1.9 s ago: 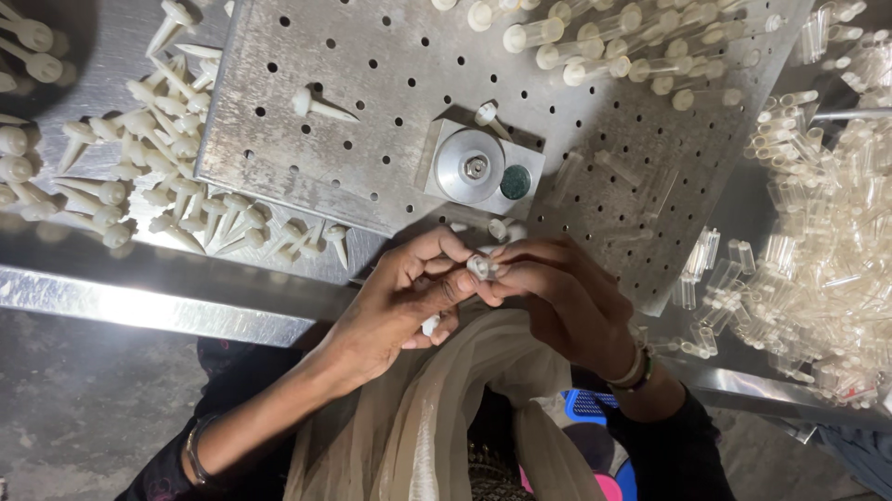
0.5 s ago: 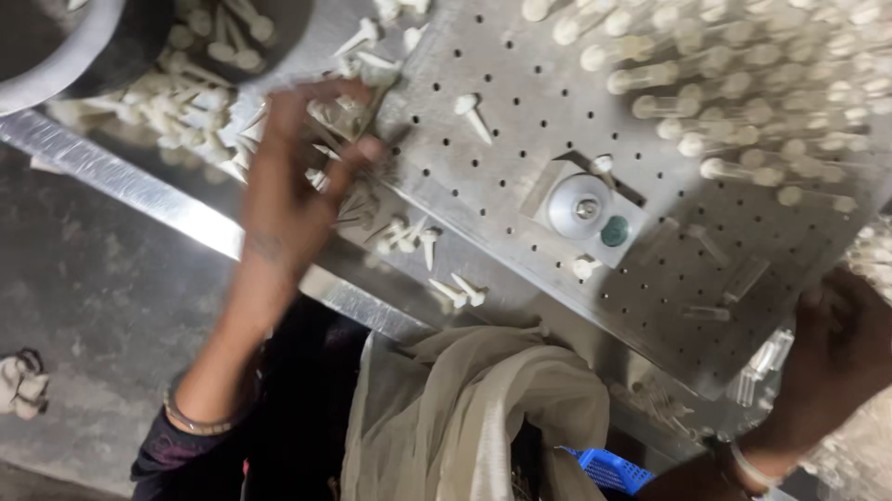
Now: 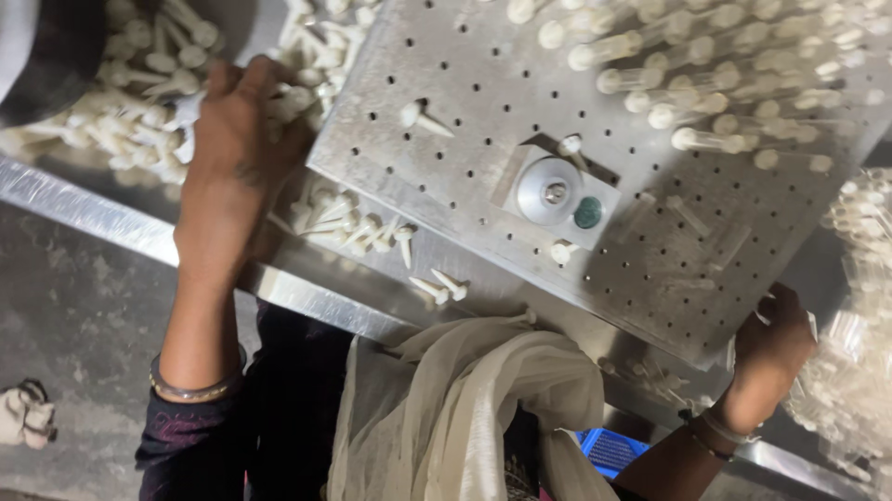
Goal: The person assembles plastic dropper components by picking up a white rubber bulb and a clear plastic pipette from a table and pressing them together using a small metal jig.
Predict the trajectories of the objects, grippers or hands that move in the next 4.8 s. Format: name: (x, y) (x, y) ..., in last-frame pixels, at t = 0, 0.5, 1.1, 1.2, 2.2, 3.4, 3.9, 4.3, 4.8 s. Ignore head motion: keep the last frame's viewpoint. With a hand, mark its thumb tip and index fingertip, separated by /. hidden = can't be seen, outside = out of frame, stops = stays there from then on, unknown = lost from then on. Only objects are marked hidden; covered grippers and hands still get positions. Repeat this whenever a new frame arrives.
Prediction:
handful of white dropper tips: (265, 104) (251, 71) (499, 280) (515, 284) (526, 304) (526, 305) (531, 315) (519, 320) (528, 318)
clear plastic tube: hidden (855, 283) (607, 226) (610, 223) (719, 194) hidden hidden hidden hidden
clear plastic tube: hidden hidden hidden hidden hidden (803, 259) (605, 214) (574, 284) (599, 251)
left hand: (309, 138)/(295, 77) (259, 42)/(273, 31) (488, 291)/(530, 249) (497, 297)/(537, 258) (506, 318)/(558, 282) (544, 303)/(550, 314) (551, 303)/(569, 315) (535, 286)/(544, 285) (545, 291)/(560, 282)
right hand: (765, 309)/(769, 293) (816, 277)/(851, 270) (606, 243)/(618, 219) (605, 240)/(617, 212) (742, 218)/(749, 211) (777, 252)/(795, 249) (602, 235)/(613, 212) (590, 293)/(598, 286) (649, 259)/(661, 252)

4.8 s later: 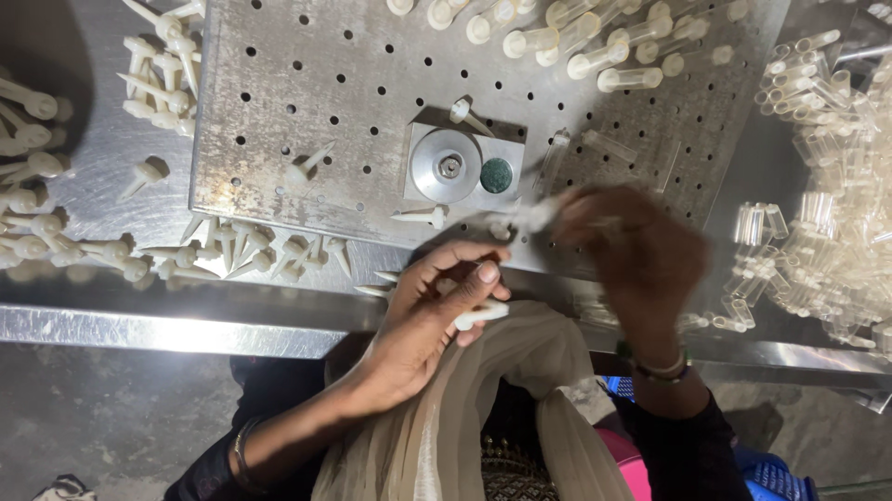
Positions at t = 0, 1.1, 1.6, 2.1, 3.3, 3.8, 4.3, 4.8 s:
handful of white dropper tips: (471, 303) (475, 296) (443, 285) (428, 291) (431, 301) (323, 246) hidden hidden
clear plastic tube: hidden hidden hidden (769, 134) (481, 266) (567, 179) (691, 102) hidden
left hand: (480, 272)/(495, 260) (499, 299)/(509, 282) (467, 264)/(487, 260) (461, 263)/(488, 252) (448, 294)/(468, 268) (357, 222)/(367, 197) (307, 134)/(262, 66) (423, 130)/(497, 103)
right hand: (571, 215)/(577, 206) (799, 142)/(798, 115) (788, 160)/(792, 152) (782, 139)/(793, 94) (512, 256)/(506, 256) (630, 195)/(634, 191) (716, 113)/(716, 95) (566, 183)/(584, 160)

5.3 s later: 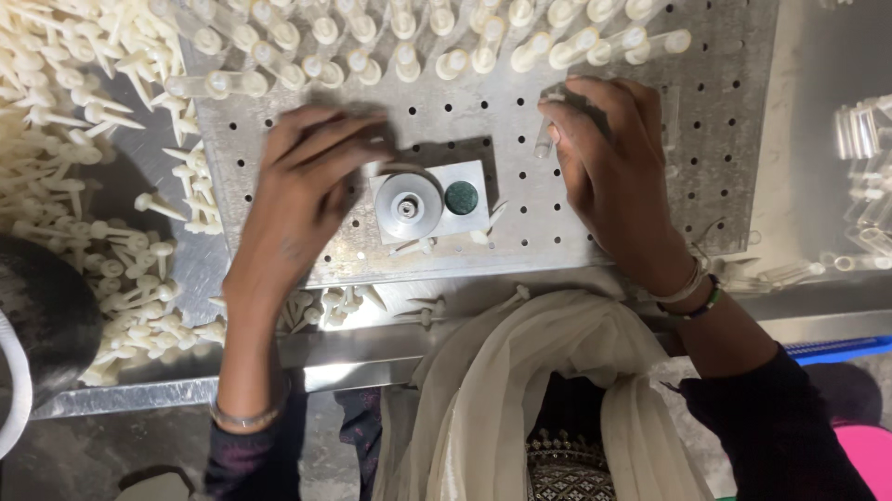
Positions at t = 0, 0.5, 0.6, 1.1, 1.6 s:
small metal jig with green pad: (429, 202) (429, 202) (429, 202) (436, 206) (481, 187)
left hand: (348, 188)/(389, 160) (421, 289)/(419, 260) (417, 283)/(412, 262) (387, 288)/(383, 279) (416, 298)/(427, 279)
right hand: (556, 132)/(545, 109) (503, 245)/(512, 224) (495, 264)/(502, 248) (470, 259)/(473, 187) (516, 218)/(515, 165)

